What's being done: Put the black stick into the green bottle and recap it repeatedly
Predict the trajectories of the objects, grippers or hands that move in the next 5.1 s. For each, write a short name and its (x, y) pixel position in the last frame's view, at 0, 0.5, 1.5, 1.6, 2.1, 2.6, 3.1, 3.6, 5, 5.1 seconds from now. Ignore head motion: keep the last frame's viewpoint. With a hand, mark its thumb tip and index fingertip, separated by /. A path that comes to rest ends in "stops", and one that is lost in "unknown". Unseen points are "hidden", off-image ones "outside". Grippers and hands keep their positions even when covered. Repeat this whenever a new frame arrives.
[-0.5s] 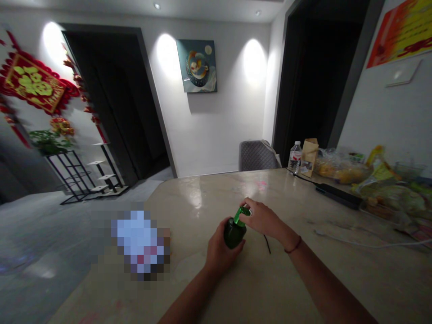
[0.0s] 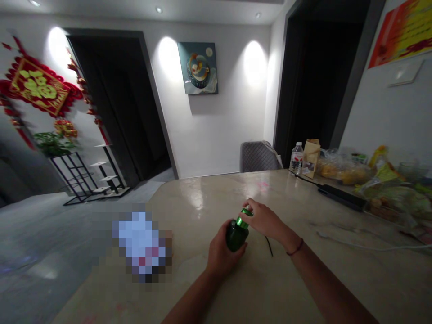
dark green glass bottle: (236, 236) (236, 236) (236, 234) (236, 234) (235, 234) (235, 235) (234, 234) (232, 230) (237, 224) (236, 221)
shiny green bottle cap: (244, 218) (244, 219) (265, 204) (267, 207) (271, 210) (274, 212) stops
left hand: (243, 245)/(233, 221) (243, 245)/(232, 221) (243, 243)/(232, 220) (243, 243)/(232, 220) (243, 243)/(231, 220) (243, 243)/(231, 220) (242, 242)/(231, 220) (239, 239)/(226, 217) (230, 238)/(228, 222) (230, 239)/(225, 221)
right hand: (241, 214)/(243, 209) (239, 210)/(245, 214) (267, 207)/(270, 204) (268, 211)/(271, 207) (271, 216)/(271, 208) (273, 213)/(280, 203) (237, 225)/(241, 216) (231, 234)/(234, 221) (238, 241)/(238, 223) (235, 239)/(237, 222)

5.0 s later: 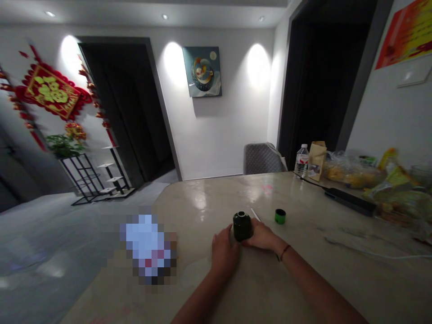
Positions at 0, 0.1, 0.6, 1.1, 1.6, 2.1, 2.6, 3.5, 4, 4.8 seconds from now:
dark green glass bottle: (242, 227) (241, 224) (238, 218) stops
thin black stick: (270, 236) (270, 236) (270, 236) (270, 236) hidden hidden hidden hidden (257, 217) (255, 213)
short white stick: (255, 214) (255, 214) (255, 214) (255, 214) (255, 214) (257, 207) (251, 199) hidden hidden hidden
right hand: (243, 245)/(243, 226) (241, 242)/(242, 225) (238, 235)/(241, 219) (255, 216)/(255, 214) (258, 217)/(259, 218) (256, 207)/(255, 209) (245, 196)/(242, 190) (242, 211)/(235, 201) (263, 216)/(261, 217) (253, 202)/(251, 200)

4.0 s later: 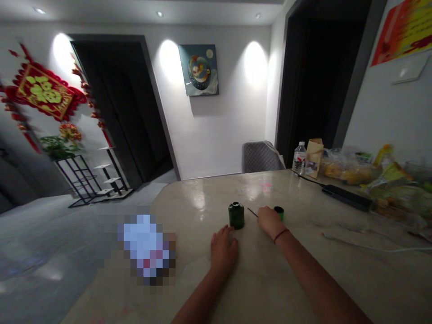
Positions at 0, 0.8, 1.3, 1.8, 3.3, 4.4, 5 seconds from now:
dark green glass bottle: (236, 216) (236, 216) (236, 216) (236, 216) (236, 216) hidden (234, 203)
thin black stick: (256, 215) (254, 211) (259, 185) (253, 190) (244, 195) hidden (239, 188)
right hand: (262, 214)/(259, 215) (252, 201)/(250, 199) (263, 181)/(265, 182) (252, 188)/(255, 190) (240, 198)/(239, 203) unknown

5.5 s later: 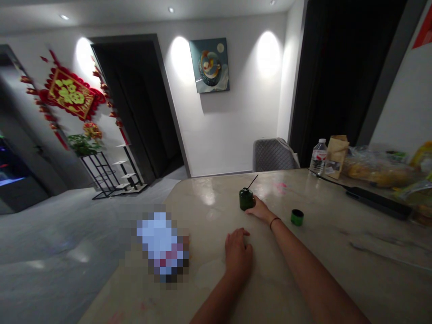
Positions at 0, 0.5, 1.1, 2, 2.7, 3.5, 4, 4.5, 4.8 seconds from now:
thin black stick: (251, 184) (248, 185) (241, 186) (240, 185) (242, 183) stops
left hand: (245, 248)/(249, 235) (247, 247)/(249, 236) (246, 246)/(249, 236) (247, 246)/(249, 236) (247, 246)/(249, 236) (246, 247)/(249, 237) (247, 245)/(249, 235) (239, 237)/(235, 214) (238, 244)/(248, 219)

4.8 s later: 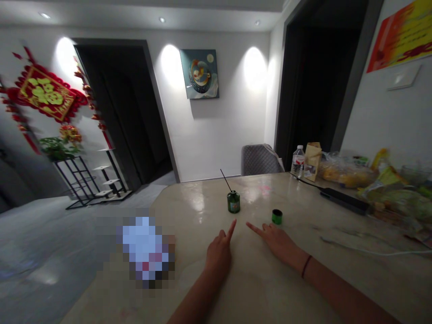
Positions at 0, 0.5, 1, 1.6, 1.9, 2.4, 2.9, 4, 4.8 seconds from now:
thin black stick: (228, 184) (228, 184) (227, 184) (225, 185) (226, 183) (225, 183) (226, 179) (254, 211) (256, 220)
short white stick: hidden hidden hidden hidden hidden hidden (219, 191) (252, 227) (254, 230)
left hand: (223, 246)/(233, 221) (227, 245)/(228, 246) stops
right hand: (266, 233)/(248, 221) (239, 200)/(236, 189) (236, 195)/(232, 193) (232, 193)/(231, 193) (232, 192)/(231, 193) (233, 191)/(230, 191) (233, 187)/(229, 183) (256, 214)/(252, 211) (241, 212)/(243, 196)

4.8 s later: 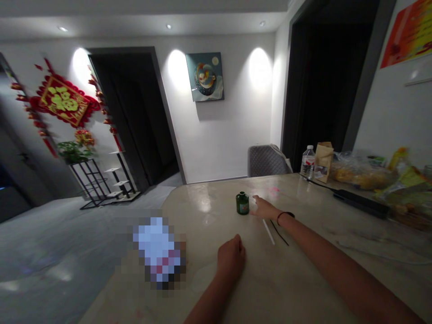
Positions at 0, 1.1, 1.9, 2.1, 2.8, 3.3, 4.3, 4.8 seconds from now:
dark green glass bottle: (242, 204) (245, 224) (246, 224) (246, 224) (246, 224) (246, 224) (248, 228) (246, 235)
shiny green bottle cap: (290, 216) (290, 216) (273, 203) (256, 197) (246, 209) (246, 209) (247, 212) (246, 219)
left hand: (239, 247)/(240, 249) (240, 246)/(241, 248) (240, 246)/(241, 248) (240, 246)/(241, 248) (242, 244)/(242, 242) (242, 244)/(240, 231) (244, 242)/(239, 228) (250, 245)/(240, 234)
right hand: (251, 214)/(252, 198) (247, 231)/(246, 210) (273, 208)/(271, 202) (255, 202)/(261, 196) (254, 201)/(247, 202) (258, 199)/(254, 202) (254, 215)/(247, 206) (250, 217)/(243, 212)

